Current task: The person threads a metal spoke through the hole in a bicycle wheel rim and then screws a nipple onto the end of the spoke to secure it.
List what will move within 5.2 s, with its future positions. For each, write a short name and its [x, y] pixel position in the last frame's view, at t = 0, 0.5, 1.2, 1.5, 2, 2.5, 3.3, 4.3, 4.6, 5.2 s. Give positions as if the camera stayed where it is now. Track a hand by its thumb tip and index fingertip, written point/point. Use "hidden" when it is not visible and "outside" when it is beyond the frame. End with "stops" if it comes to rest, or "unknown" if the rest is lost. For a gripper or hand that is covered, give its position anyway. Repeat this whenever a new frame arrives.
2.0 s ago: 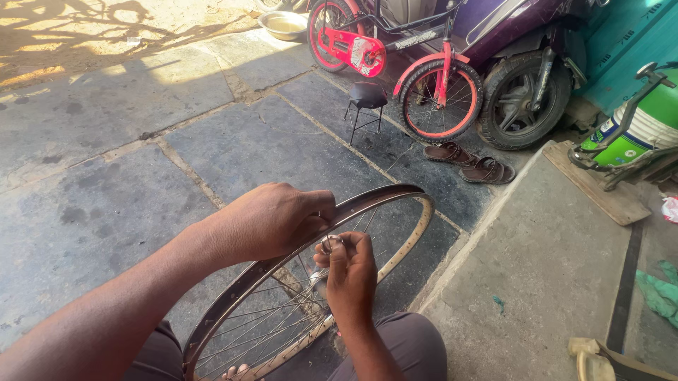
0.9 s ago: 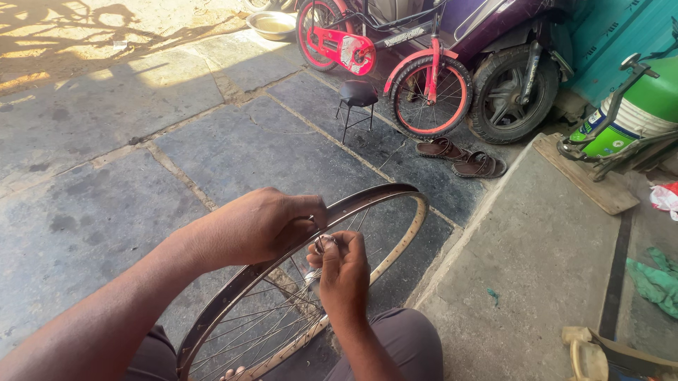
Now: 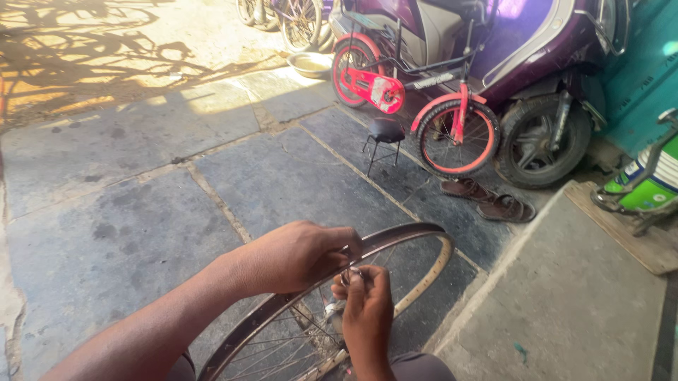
spoked bicycle wheel rim: [323, 315] [324, 317] [308, 303] [258, 269] [343, 288] [341, 314] [329, 305] [321, 290] [313, 292] [303, 294]
round metal spoke wrench: [351, 276] [352, 277] [341, 266] [382, 289] outside [389, 303] [371, 270] [342, 252] [318, 247] [306, 229]
left hand: [346, 265]/[355, 253] [348, 252]/[339, 241] [341, 282]/[364, 250] [263, 211]/[261, 178] [368, 241]/[370, 192] [360, 253]/[388, 213] [338, 250]/[367, 219] [304, 255]/[338, 218] [284, 253]/[319, 217] [274, 249]/[302, 215]
right hand: [355, 275]/[352, 273] [358, 273]/[356, 273] [354, 250]/[345, 251] [384, 295]/[385, 294] outside [396, 302]/[395, 298] [361, 278]/[370, 270] [330, 261]/[345, 252] [305, 254]/[315, 246] [296, 236]/[304, 232]

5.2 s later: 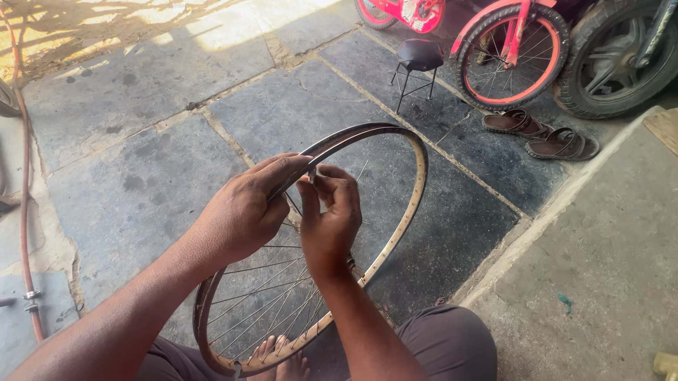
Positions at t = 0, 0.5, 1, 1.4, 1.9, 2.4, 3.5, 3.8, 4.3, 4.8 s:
spoked bicycle wheel rim: [311, 250] [312, 250] [315, 253] [321, 257] [325, 257] [325, 259] [317, 266] [317, 267] [320, 245] [329, 241]
round metal spoke wrench: [312, 175] [310, 178] [322, 181] [333, 184] [342, 199] [344, 201] [350, 203] [348, 202] [355, 191] [365, 198]
left hand: [274, 199]/[306, 158] [274, 201]/[305, 159] [308, 187]/[312, 144] [324, 188]/[325, 157] [328, 185]/[346, 166] [331, 188]/[342, 166] [331, 189]/[345, 172] [334, 191]/[341, 174] [334, 175]/[349, 166] [347, 185]/[357, 170]
right hand: [301, 183]/[311, 178] [310, 180]/[311, 177] [309, 188]/[325, 168] [328, 184]/[326, 182] [358, 198]/[337, 199] [331, 214]/[353, 191] [361, 184]/[342, 177] [331, 208]/[357, 189] [368, 188]/[366, 185] [378, 198]/[351, 187]

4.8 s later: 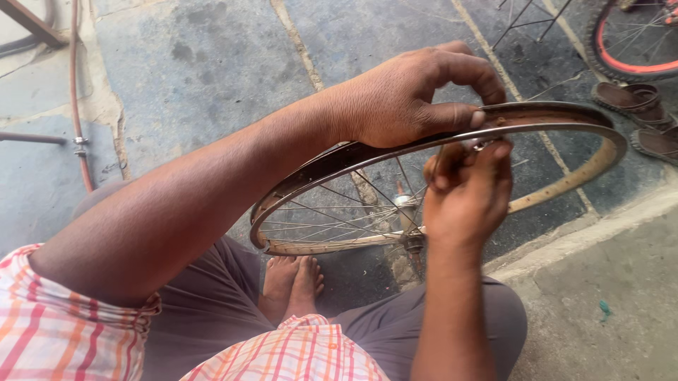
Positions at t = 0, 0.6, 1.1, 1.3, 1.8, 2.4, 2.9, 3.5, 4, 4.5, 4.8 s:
spoked bicycle wheel rim: [424, 182] [426, 185] [428, 185] [431, 184] [429, 186] [429, 189] [430, 195] [422, 202] [417, 207] stops
round metal spoke wrench: [484, 144] [483, 148] [487, 151] [487, 146] [491, 150] [487, 154] [488, 155] [484, 155] [479, 161] [476, 162] [468, 161]
small spoke nipple: [500, 121] [503, 128] [505, 128] [512, 124] [509, 126] [504, 132] [505, 131] [500, 131] [497, 138] stops
left hand: [481, 121]/[497, 105] [485, 128]/[501, 112] [488, 126]/[498, 112] [493, 125]/[494, 105] [489, 127]/[489, 114] [491, 132]/[504, 115] [491, 130]/[511, 112] [490, 130]/[511, 109] [486, 133]/[502, 113] [482, 131]/[495, 118] [469, 134]/[514, 107]
right hand: [508, 149]/[468, 125] [465, 148]/[498, 138] [506, 130]/[481, 122] [477, 159]/[494, 142] [511, 152]/[499, 133] [502, 136]/[479, 127] [509, 138]/[476, 147] [494, 138]/[476, 145] [511, 156]/[475, 139] [503, 168]/[493, 149] [502, 157]/[482, 139]

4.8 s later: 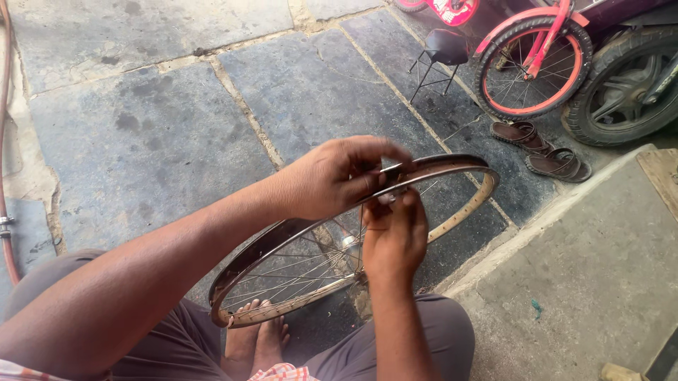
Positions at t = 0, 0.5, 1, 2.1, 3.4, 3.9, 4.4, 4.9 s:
spoked bicycle wheel rim: [352, 239] [345, 249] [336, 261] [341, 258] [337, 258] [339, 252] [339, 252] [352, 234]
round metal spoke wrench: [388, 197] [370, 215] [371, 219] [374, 223] [375, 224] [380, 215] [412, 210] [496, 328]
left hand: [381, 177]/[408, 155] [401, 196]/[404, 184] [385, 206]/[379, 181] [399, 204]/[383, 189] [387, 210]/[401, 189] [417, 201]/[401, 187] [398, 238]/[413, 226] [406, 168]/[431, 152]
right hand: [410, 191]/[394, 179] [370, 211]/[360, 217] [363, 220]/[356, 218] [369, 222]/[365, 213] [371, 222]/[369, 210] [370, 217]/[371, 206] [422, 209]/[405, 203] [502, 322]/[509, 325]

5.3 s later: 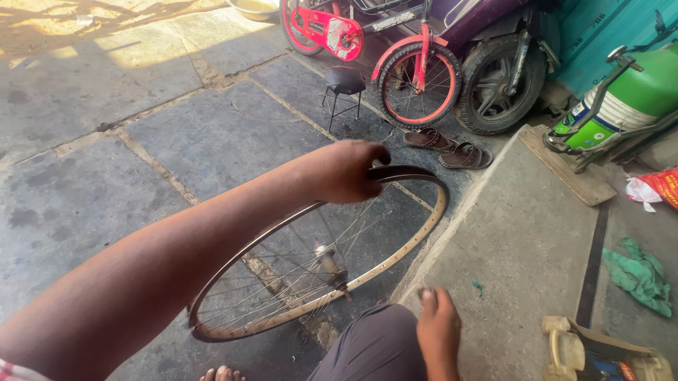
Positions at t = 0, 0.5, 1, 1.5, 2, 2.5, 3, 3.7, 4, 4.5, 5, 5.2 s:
spoked bicycle wheel rim: [319, 254] [311, 248] [263, 246] [266, 246] [267, 252] [258, 258] [254, 249] [254, 248] [258, 255] stops
round metal spoke wrench: [425, 293] [385, 197] [359, 245] [331, 240] [330, 235] [280, 198] [264, 180] [264, 183] [275, 198] [279, 199] [282, 201] [284, 204]
left hand: [375, 185]/[384, 160] [305, 213]/[324, 178] [295, 189]/[303, 158] [308, 166]/[300, 171] [313, 177]/[294, 196] [274, 171]/[275, 168] [258, 162]/[261, 159] [263, 160]/[267, 163] [266, 179]/[283, 159] [270, 180]/[279, 166] [271, 180]/[279, 168] [276, 184]/[286, 175]
right hand: [430, 297]/[426, 298] [388, 199]/[378, 193] [357, 242]/[356, 235] [326, 250]/[335, 241] [314, 246]/[330, 235] [270, 204]/[283, 199] [256, 183]/[265, 185] [256, 189]/[270, 177] [275, 186]/[270, 184] [289, 188]/[279, 193] [297, 193]/[284, 194] [301, 197]/[295, 195]

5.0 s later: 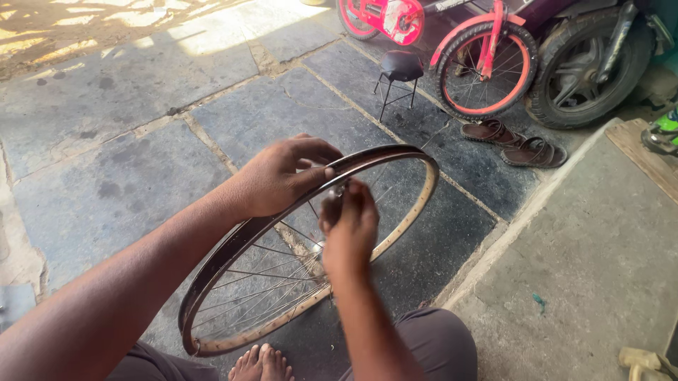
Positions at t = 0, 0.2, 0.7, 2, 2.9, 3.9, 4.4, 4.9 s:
spoked bicycle wheel rim: [308, 251] [309, 251] [307, 250] [309, 253] [310, 248] [309, 255] [305, 261] [300, 267]
round metal spoke wrench: [337, 192] [339, 195] [337, 190] [342, 199] [343, 188] [344, 195] [335, 212] [329, 216]
left hand: [328, 170]/[337, 157] [334, 174]/[343, 165] [333, 172]/[337, 166] [341, 175]/[351, 166] [337, 170]/[345, 158] [340, 181]/[351, 170] [340, 186]/[349, 178] [334, 191]/[319, 184]
right hand: [353, 184]/[339, 184] [358, 189]/[351, 186] [359, 191]/[351, 188] [362, 196]/[354, 192] [341, 195]/[333, 187] [352, 189]/[333, 187] [338, 209]/[327, 220] [328, 214]/[316, 225]

